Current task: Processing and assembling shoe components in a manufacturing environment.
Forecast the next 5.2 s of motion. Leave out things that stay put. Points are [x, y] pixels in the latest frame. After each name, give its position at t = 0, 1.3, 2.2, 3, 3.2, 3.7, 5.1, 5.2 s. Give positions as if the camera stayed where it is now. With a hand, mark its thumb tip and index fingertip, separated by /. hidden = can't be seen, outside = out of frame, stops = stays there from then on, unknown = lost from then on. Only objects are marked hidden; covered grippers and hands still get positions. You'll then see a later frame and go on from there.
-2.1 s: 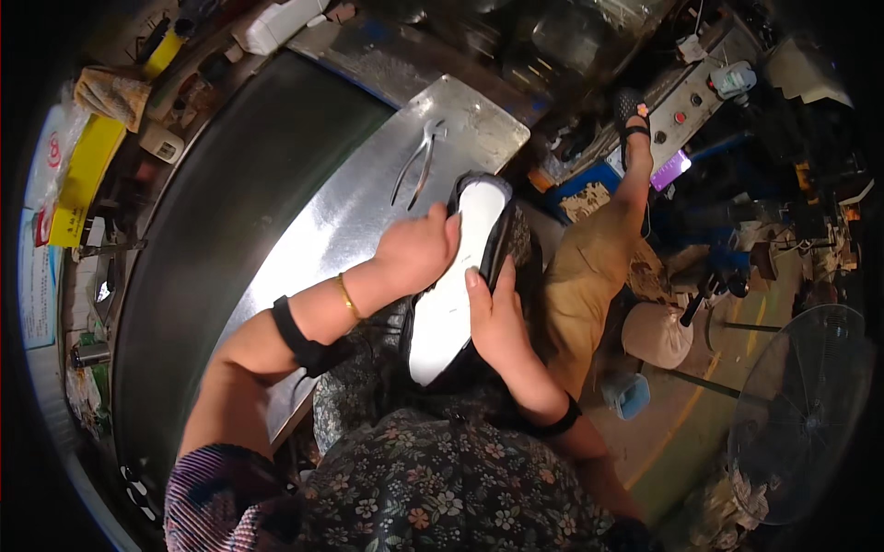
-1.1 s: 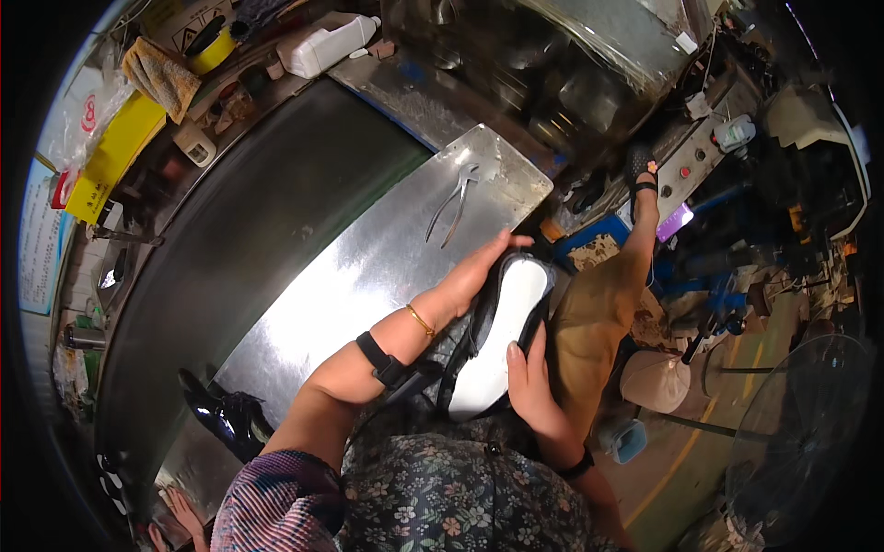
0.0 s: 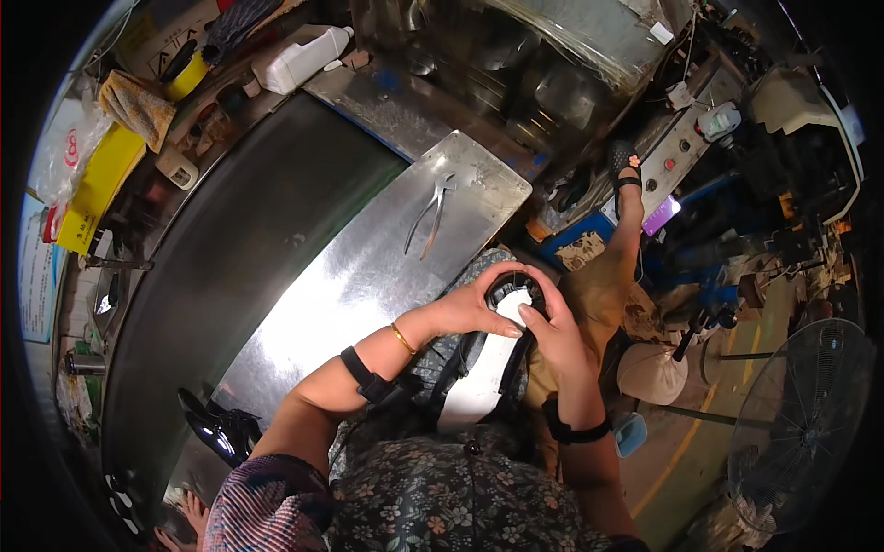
black patent shoe with white insole: [490, 359] [474, 95] [480, 100] stops
black patent shoe with white insole: [221, 428] [221, 428] [221, 428] [273, 363] [293, 346] [292, 350] [464, 396] [471, 389]
left hand: [517, 334]/[524, 268] [383, 253]/[381, 229] [354, 276]/[345, 254] [339, 385]/[343, 369] [331, 385]/[346, 365] [335, 366]/[287, 350] [494, 276]/[508, 307] [510, 280]/[518, 311]
right hand: [523, 308]/[524, 275] [509, 127]/[515, 103] [607, 205]/[614, 190] [607, 200]/[622, 174] [608, 204]/[624, 175] [609, 212]/[629, 175] [490, 348]/[480, 322] [508, 350]/[501, 326]

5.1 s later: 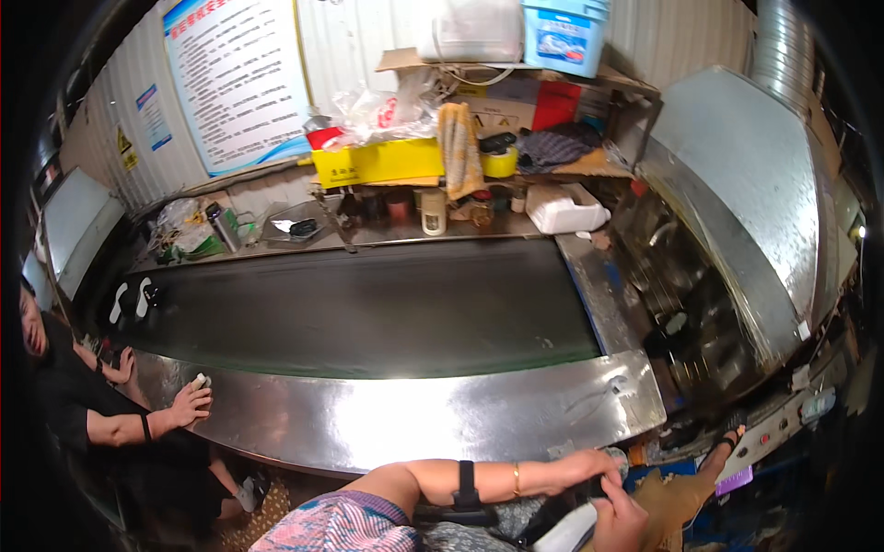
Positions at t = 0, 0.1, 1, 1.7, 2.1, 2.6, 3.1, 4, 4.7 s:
black patent shoe with white insole: [564, 519] [569, 518] [564, 517] [551, 515] [564, 512] [558, 496] [552, 530] [521, 548] [538, 551]
metal lasting pliers: [599, 393] [599, 393] [599, 393] [599, 393] [599, 393] [599, 393] [599, 393] [594, 388] outside
left hand: [623, 460]/[614, 486] [630, 467]/[619, 491] [591, 491]/[604, 470] [575, 484]/[584, 470] [584, 475]/[590, 470] [566, 475]/[561, 455] [596, 459]/[600, 452] outside/[571, 545] outside/[580, 543]
right hand: [599, 499]/[605, 481] [607, 507]/[613, 490] [574, 522]/[570, 522] [563, 502]/[553, 514] [564, 521]/[585, 503] [561, 496]/[579, 496] outside/[587, 515] [574, 403]/[591, 403] outside

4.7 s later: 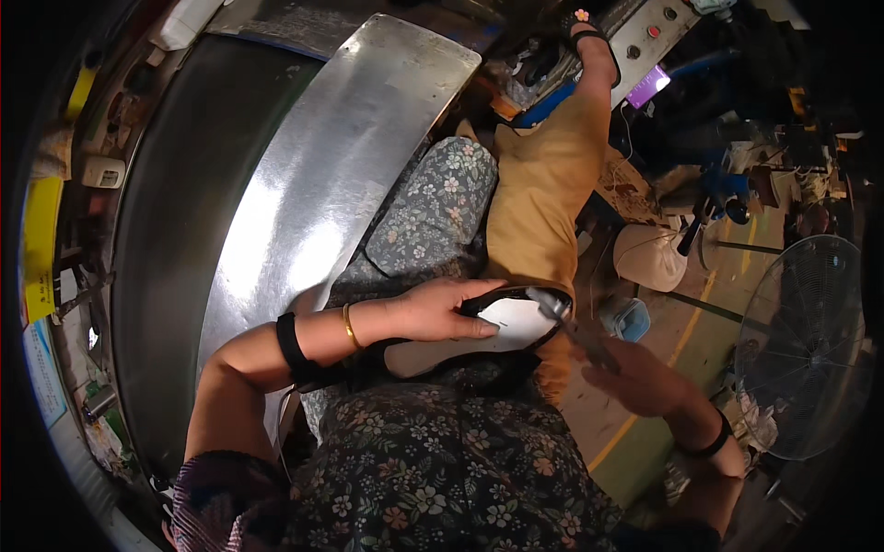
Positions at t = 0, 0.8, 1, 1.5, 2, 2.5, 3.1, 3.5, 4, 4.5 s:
black patent shoe with white insole: [470, 335] [474, 342] [472, 348] [469, 343] [461, 333] [462, 291] [420, 267] [657, 174] [441, 266] [424, 265]
metal lasting pliers: [569, 326] [534, 346] [542, 362] [546, 339] [327, 181] [323, 198] stops
left hand: [493, 335]/[509, 282] [514, 337]/[519, 314] [517, 340]/[522, 322] [496, 353]/[505, 314] [394, 388]/[422, 308] [377, 290]/[383, 208] [392, 197]/[390, 178] [434, 240]/[441, 219] [408, 139]/[469, 166] [402, 151]/[428, 159]
right hand: [575, 352]/[568, 336] [551, 363]/[557, 348] [567, 393]/[577, 378] [539, 368]/[549, 370] [354, 209]/[354, 180] [514, 277]/[513, 258] [457, 316]/[460, 259] [629, 263]/[689, 209] [523, 164]/[488, 155] [446, 157]/[434, 147]

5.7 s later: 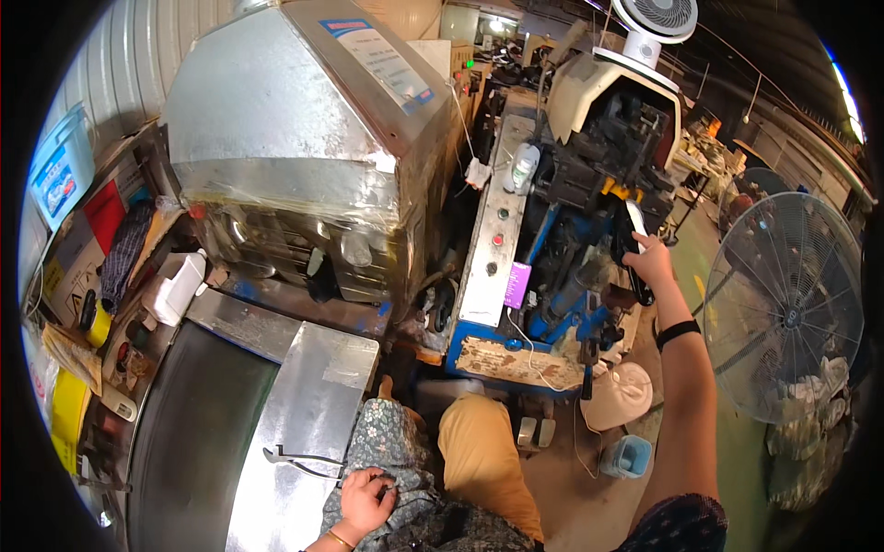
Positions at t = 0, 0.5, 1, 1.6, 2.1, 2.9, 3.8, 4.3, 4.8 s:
black patent shoe with white insole: [634, 251] [631, 243] [628, 223] [624, 202] [624, 202] [623, 199] [625, 205] [629, 231] [357, 475]
left hand: [393, 493]/[390, 486] [401, 488]/[397, 480] [405, 478]/[401, 474] [392, 487]/[388, 481] [392, 487]/[389, 479] [392, 486]/[390, 482] [396, 485]/[391, 480] [395, 485]/[392, 480] [299, 423]/[337, 418]
right hand: [625, 259]/[633, 233] [607, 267]/[625, 237] unknown

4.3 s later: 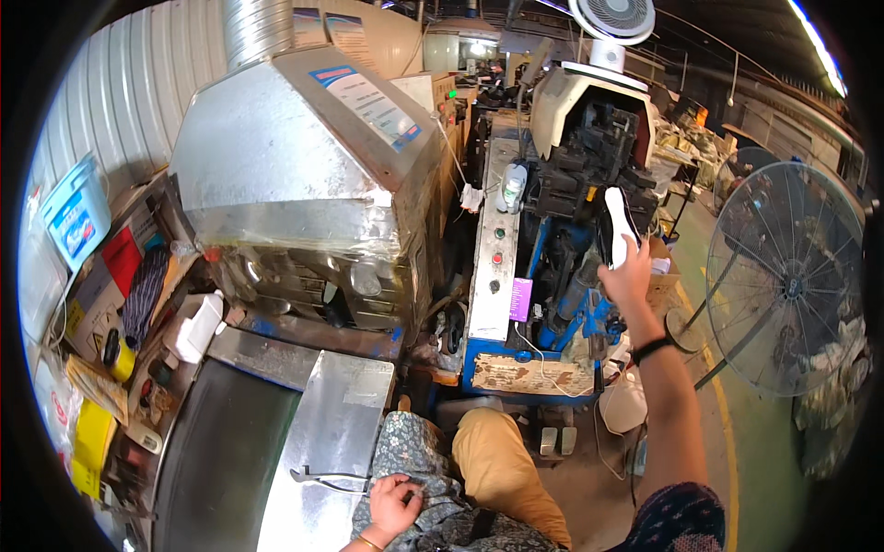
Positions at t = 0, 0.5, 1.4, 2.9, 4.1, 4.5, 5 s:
black patent shoe with white insole: [616, 232] [392, 481] [434, 499] [365, 323] stops
left hand: [418, 496]/[415, 491] [323, 440]/[359, 435] [396, 467]/[408, 453] [363, 490]/[348, 472] outside unknown
right hand: [604, 271]/[626, 239] [418, 498]/[408, 456] [421, 468]/[398, 451] [438, 468]/[450, 470] [464, 460]/[461, 460] [458, 464]/[455, 462] [454, 469]/[449, 466]

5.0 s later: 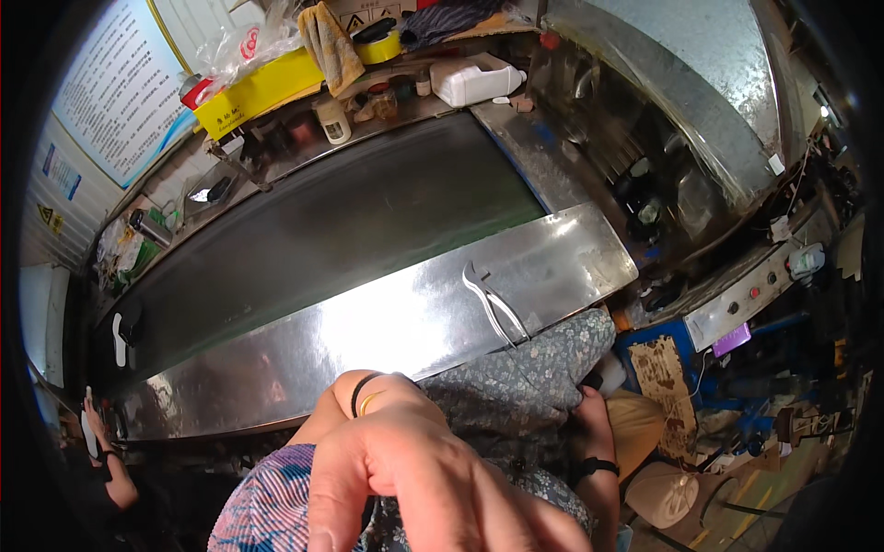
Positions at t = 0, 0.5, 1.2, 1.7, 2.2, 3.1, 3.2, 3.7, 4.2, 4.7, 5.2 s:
black patent shoe with white insole: hidden hidden [249, 289] [249, 289] [249, 289] [398, 268] [504, 315] [545, 393] [552, 390] stops
left hand: outside [537, 423]/[578, 404] [529, 345]/[535, 315] [523, 343]/[529, 311] [237, 294]/[229, 305] [352, 332]/[396, 299] [415, 341]/[477, 337] [589, 364]/[593, 327] [586, 351]/[592, 325] [589, 352]/[593, 325] [584, 346]/[587, 324]
right hand: [567, 393]/[565, 386] [567, 393]/[567, 388] [538, 374]/[546, 369] [535, 384]/[545, 374] [538, 397]/[550, 385] [610, 335]/[616, 313] [615, 337]/[631, 299] [598, 352]/[607, 336] [583, 369]/[592, 353] [623, 329]/[624, 309] [599, 383]/[584, 377]

